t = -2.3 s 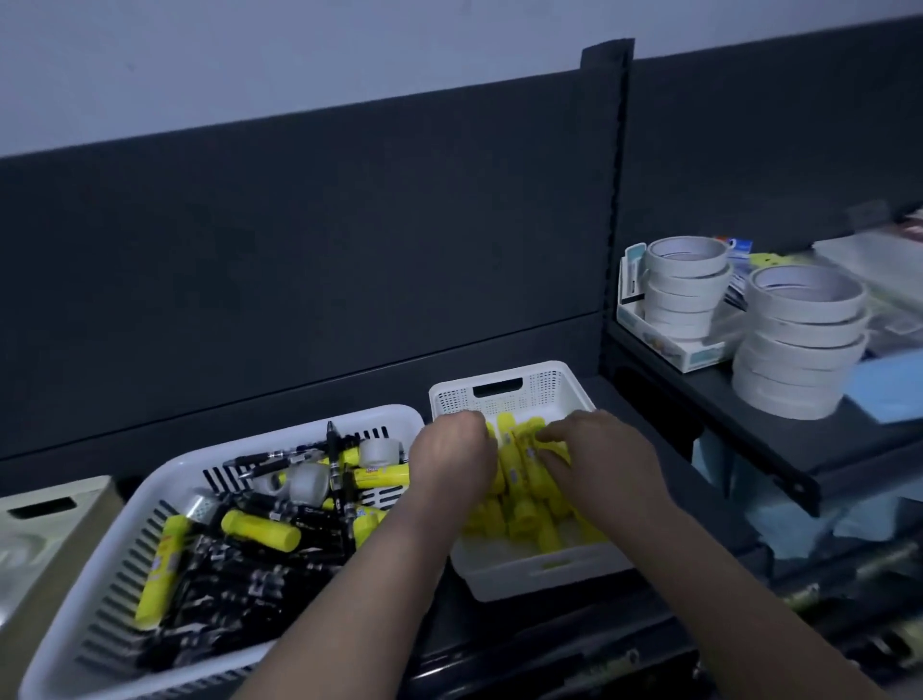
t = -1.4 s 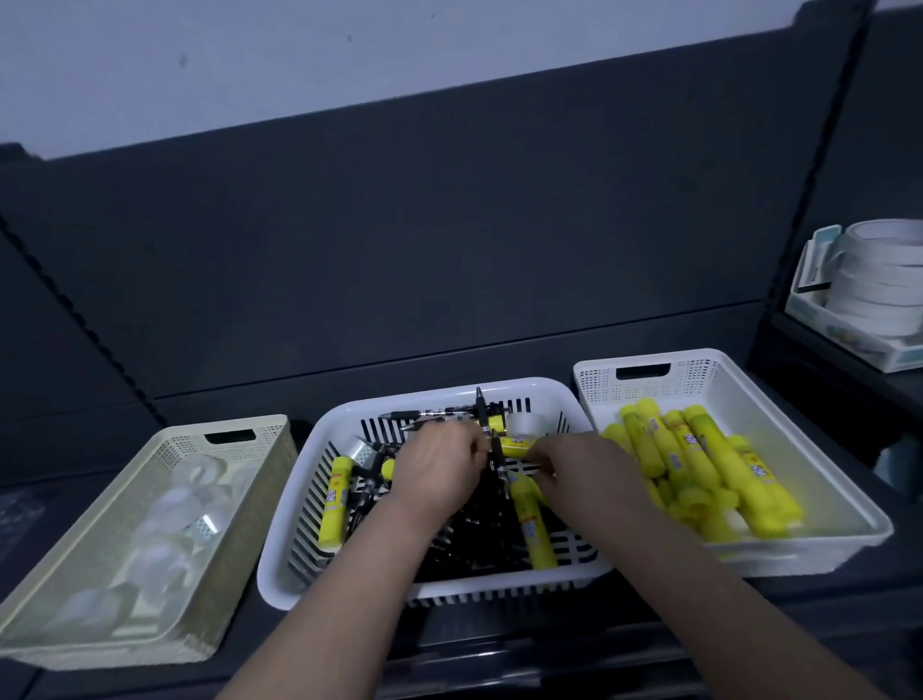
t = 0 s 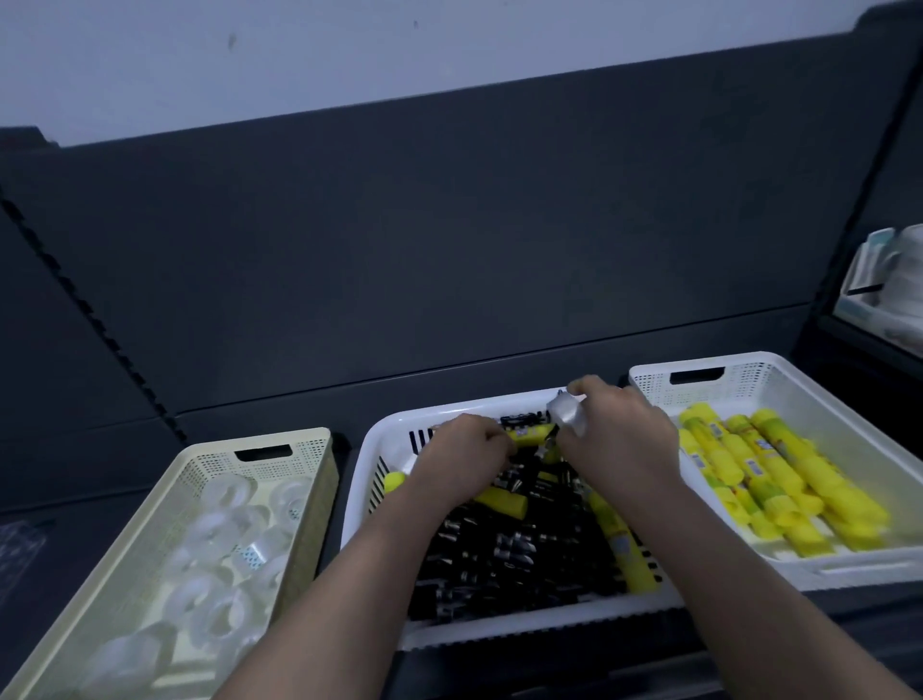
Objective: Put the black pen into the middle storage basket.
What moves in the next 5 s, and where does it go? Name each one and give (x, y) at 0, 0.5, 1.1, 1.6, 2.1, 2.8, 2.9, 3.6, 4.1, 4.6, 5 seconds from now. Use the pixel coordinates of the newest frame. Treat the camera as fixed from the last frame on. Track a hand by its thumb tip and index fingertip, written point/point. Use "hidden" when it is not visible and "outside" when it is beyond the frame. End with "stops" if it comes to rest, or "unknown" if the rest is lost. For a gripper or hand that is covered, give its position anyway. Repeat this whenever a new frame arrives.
yellow glue stick: (499, 501) (499, 501) (499, 501) (499, 501) (445, 489) (482, 457) (521, 447) (599, 425) (583, 440) (604, 431) (800, 411)
yellow glue stick: (531, 434) (531, 434) (531, 434) (531, 434) (531, 434) (531, 433) (532, 433) (532, 432) (527, 437) (628, 423) (725, 408)
small clear tape roll: (567, 410) (559, 428) (328, 481) (230, 512) hidden hidden hidden hidden hidden hidden hidden
small clear tape roll: hidden (501, 421) (249, 480) (193, 540) hidden hidden hidden hidden hidden hidden hidden
left hand: (493, 440)/(505, 456) (483, 404)/(484, 403) (213, 474)/(220, 483) (167, 494)/(186, 492) (348, 458)/(366, 455) (426, 440)/(446, 441) (454, 429)/(474, 431) (499, 410)/(506, 410) (492, 430)/(497, 425) (575, 404)/(552, 394) (715, 388)/(721, 398)
right hand: (576, 415)/(572, 378) (561, 433)/(550, 398) (338, 489)/(320, 452) (243, 521)/(232, 483) (437, 464)/(426, 451) (501, 458)/(497, 444) (542, 448)/(538, 434) (618, 429)/(617, 414) (600, 446)/(598, 428) (630, 449)/(632, 432) (837, 419)/(838, 406)

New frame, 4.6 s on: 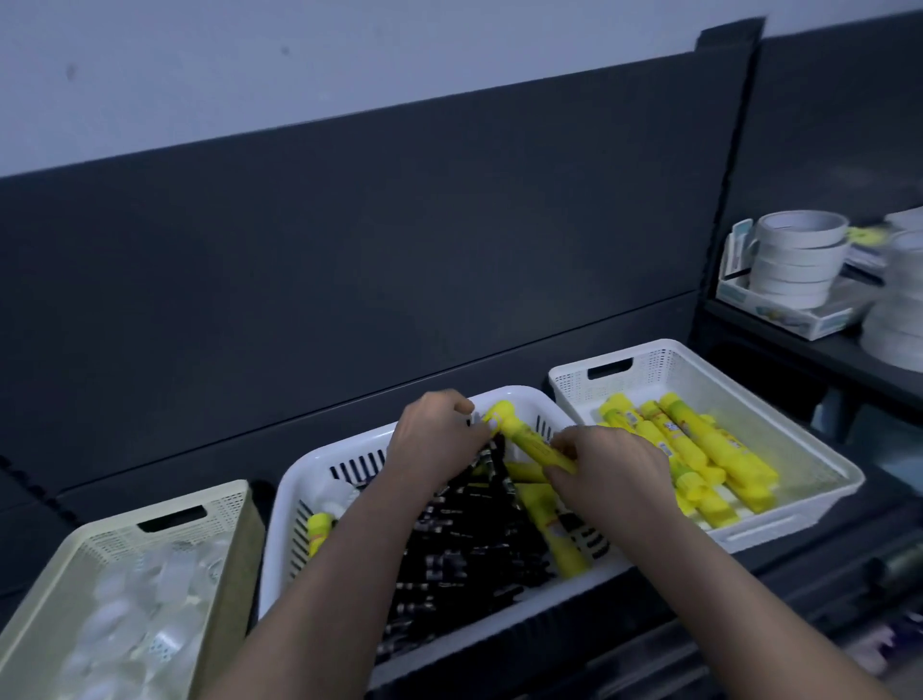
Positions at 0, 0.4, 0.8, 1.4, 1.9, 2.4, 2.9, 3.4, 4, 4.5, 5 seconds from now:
yellow glue stick: (528, 437) (676, 395) (642, 417) hidden hidden hidden hidden hidden hidden hidden hidden
yellow glue stick: (559, 422) (651, 393) (645, 387) hidden hidden hidden hidden hidden hidden hidden hidden
yellow glue stick: (319, 531) (319, 531) (319, 531) (319, 531) (319, 531) (319, 531) (319, 531) (319, 531) (319, 531) (360, 489) (403, 446)
yellow glue stick: (552, 530) (552, 530) (552, 530) (552, 530) (552, 530) (552, 530) (552, 530) (552, 530) (552, 530) (556, 540) (560, 550)
small clear tape roll: (524, 447) (524, 447) (524, 447) (524, 447) (442, 433) (260, 499) (87, 616) hidden hidden hidden hidden
small clear tape roll: (336, 498) (336, 498) (336, 498) (336, 498) (336, 498) (331, 507) (124, 588) (152, 672) hidden hidden hidden
left hand: (493, 417)/(472, 409) (619, 382)/(625, 391) (609, 386)/(612, 404) (496, 445)/(498, 435) (436, 435)/(427, 430) (242, 507)/(235, 503) (56, 622)/(59, 611) (87, 590)/(115, 566) (286, 527)/(296, 516) (321, 535)/(329, 506) (400, 448)/(388, 430)
right hand: (548, 454)/(550, 436) (721, 396)/(722, 383) (678, 387)/(662, 384) (574, 436)/(553, 428) (510, 439)/(492, 439) (343, 488)/(357, 493) (138, 573)/(141, 564) (136, 648)/(144, 620) (370, 511)/(359, 511) (400, 499)/(392, 499) (544, 479)/(531, 486)

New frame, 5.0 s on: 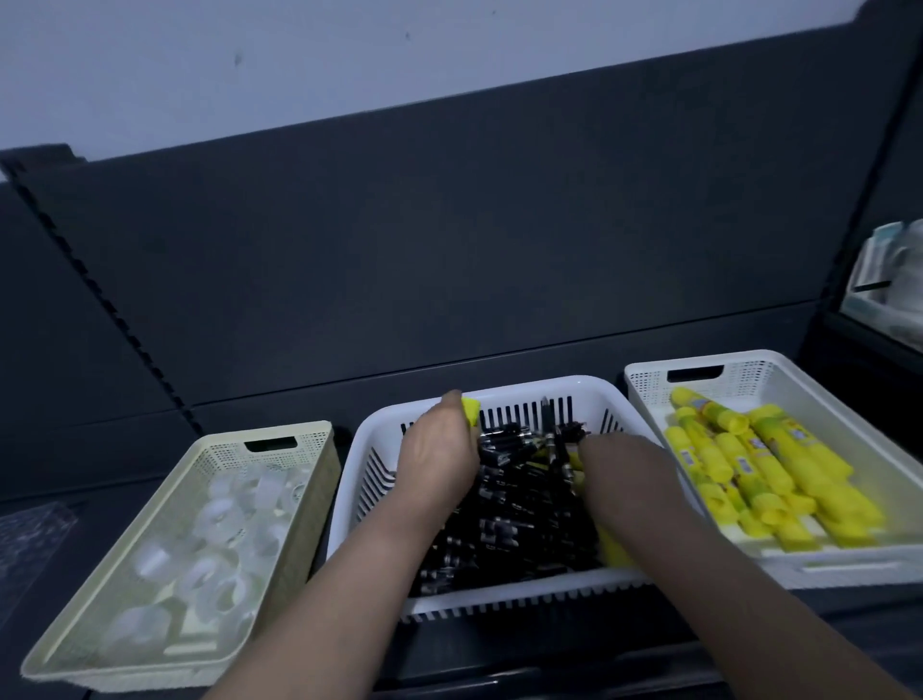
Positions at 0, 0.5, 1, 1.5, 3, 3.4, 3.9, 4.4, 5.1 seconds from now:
yellow glue stick: (470, 413) (570, 426) (717, 405) hidden hidden hidden hidden hidden hidden
yellow glue stick: (611, 541) (650, 395) (780, 421) hidden hidden hidden hidden hidden hidden
yellow glue stick: (590, 463) (590, 463) (590, 463) (590, 463) (493, 420) (594, 402) (699, 394) hidden hidden
yellow glue stick: (595, 484) (595, 484) (595, 484) (595, 484) (550, 450) (679, 382) (790, 411) hidden hidden
left hand: (468, 415)/(458, 396) (584, 397)/(561, 374) (736, 397)/(701, 378) (557, 423)/(582, 422) (503, 412)/(489, 399) (611, 384)/(588, 380) (720, 395)/(686, 387) (581, 408)/(591, 418) (287, 490)/(287, 473)
right hand: (605, 469)/(590, 473) (659, 400)/(664, 346) (778, 422)/(775, 412) (638, 429)/(624, 422) (592, 454)/(588, 460) (693, 403)/(682, 366) (774, 405)/(770, 376) (632, 418)/(622, 400) (428, 489)/(416, 466)

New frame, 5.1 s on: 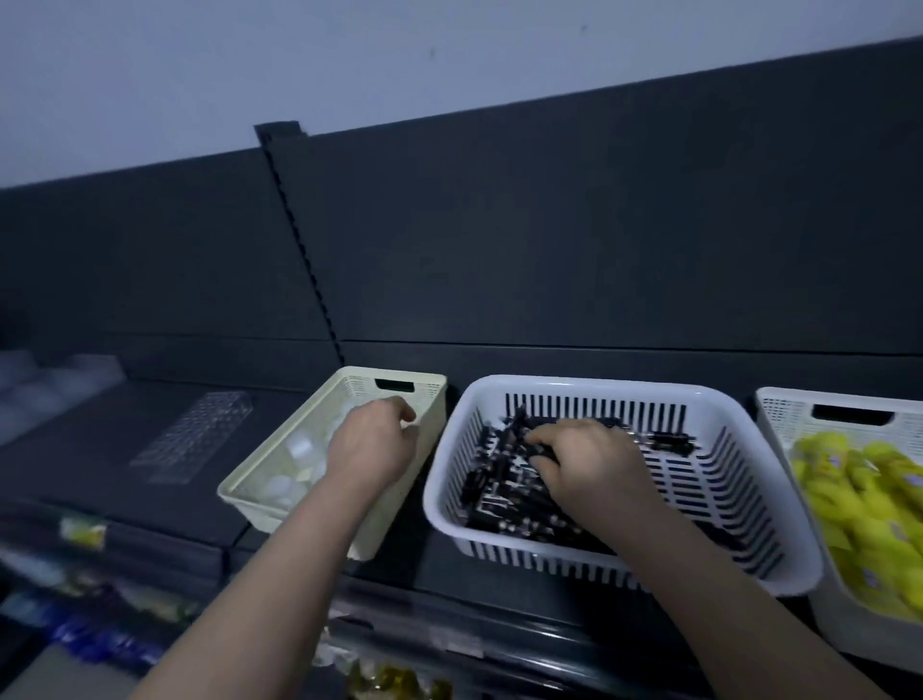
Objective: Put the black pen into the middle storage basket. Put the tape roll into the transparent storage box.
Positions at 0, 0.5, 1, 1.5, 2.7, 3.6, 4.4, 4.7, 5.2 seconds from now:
cream plastic basket: (332, 459) (350, 464) (349, 451) (116, 441) outside outside outside stops
left hand: (410, 417)/(411, 405) (297, 433)/(295, 418) (287, 418)/(291, 400) (6, 432)/(27, 424) outside outside outside outside outside
right hand: (528, 446)/(520, 426) (368, 451)/(399, 411) (375, 433)/(410, 391) (133, 394)/(167, 344) outside outside outside outside outside

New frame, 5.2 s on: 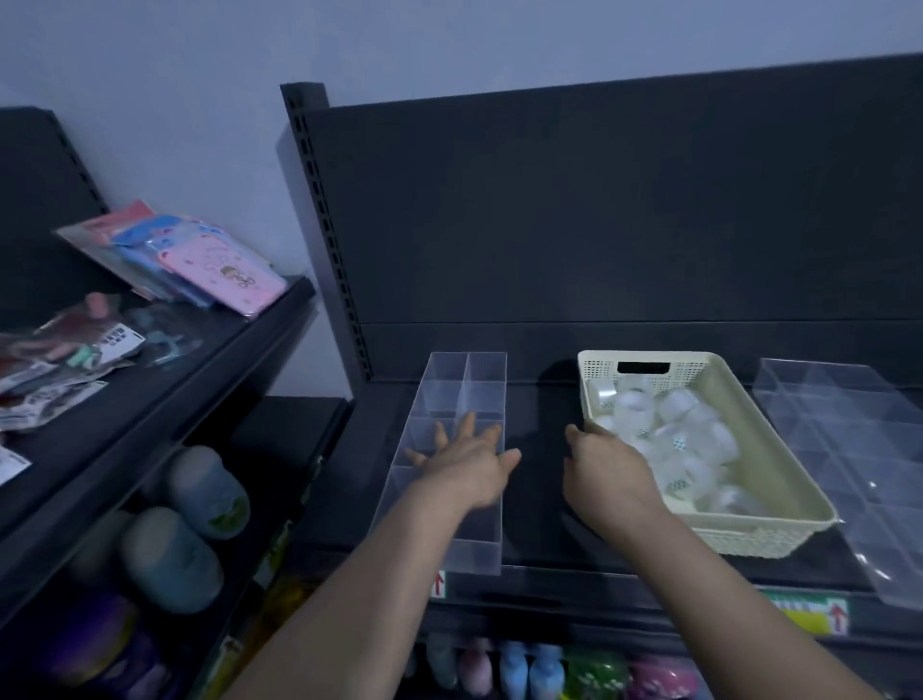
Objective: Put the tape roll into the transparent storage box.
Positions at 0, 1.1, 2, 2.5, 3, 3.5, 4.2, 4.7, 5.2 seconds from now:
small clear tape roll: hidden hidden (548, 352) (446, 368) hidden hidden (452, 369) stops
small clear tape roll: hidden hidden (598, 374) (490, 370) (439, 366) (440, 372) (443, 381) stops
transparent compartment storage box: (450, 455) (454, 426) stops
left hand: (513, 448)/(496, 422) (606, 413)/(617, 411) (540, 343)/(542, 333) (434, 358)/(441, 354) (406, 351)/(423, 339) (441, 337)/(460, 331) (613, 381)/(611, 372) (619, 382)/(619, 366) (612, 341)/(607, 327)
right hand: (577, 456)/(574, 452) (681, 405)/(656, 381) (590, 357)/(596, 357) (485, 356)/(493, 353) (434, 354)/(437, 343) (496, 341)/(485, 341) (714, 392)/(693, 384) (696, 389)/(672, 383) (646, 414)/(643, 410)

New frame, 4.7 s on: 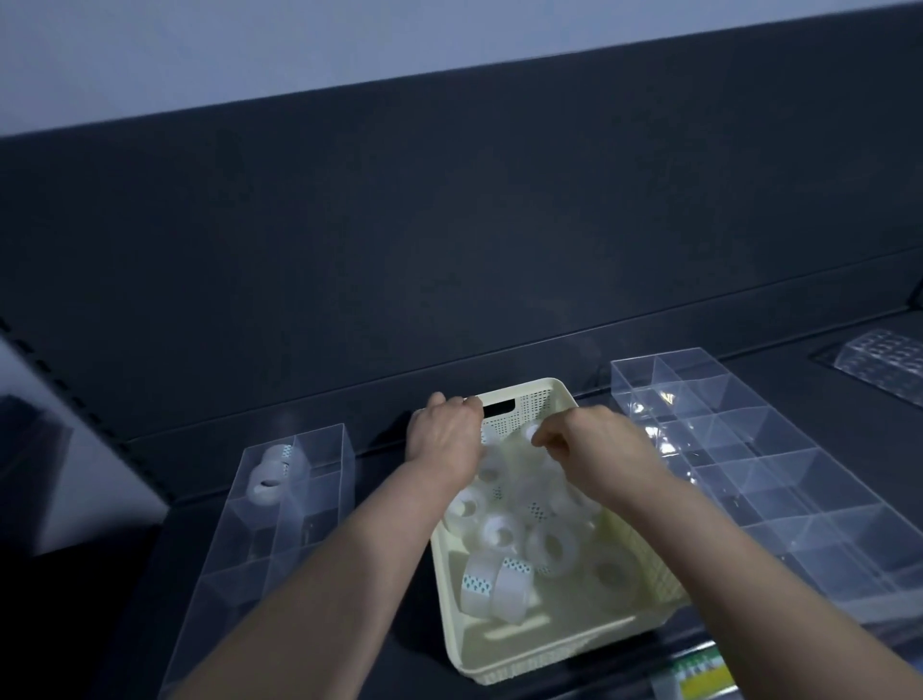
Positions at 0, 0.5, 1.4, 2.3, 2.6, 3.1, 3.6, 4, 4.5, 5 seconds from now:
small clear tape roll: hidden (463, 398) (334, 456) (331, 455) stops
small clear tape roll: hidden (511, 483) (362, 442) (322, 482) (322, 482) (322, 482) (322, 482) (322, 482) (322, 482) hidden
small clear tape roll: hidden hidden hidden hidden hidden hidden hidden (391, 436) (247, 524) (232, 560)
small clear tape roll: hidden hidden hidden hidden hidden (537, 498) (533, 491) (449, 477) (277, 524) hidden
left hand: (476, 431)/(474, 410) (453, 396)/(445, 377) (310, 441)/(320, 428) (313, 460)/(315, 445) (308, 451)/(326, 440) (489, 454)/(501, 437) (476, 446)/(480, 446) (385, 424)/(374, 404) (242, 513)/(253, 490) (163, 507)/(183, 475)
right hand: (553, 433)/(528, 428) (507, 476)/(505, 467) (352, 426)/(357, 434) (389, 431)/(367, 423) (430, 430)/(401, 418) (573, 474)/(554, 448) (543, 483)/(520, 458) (449, 468)/(445, 442) (278, 516)/(282, 481) (221, 545)/(232, 519)

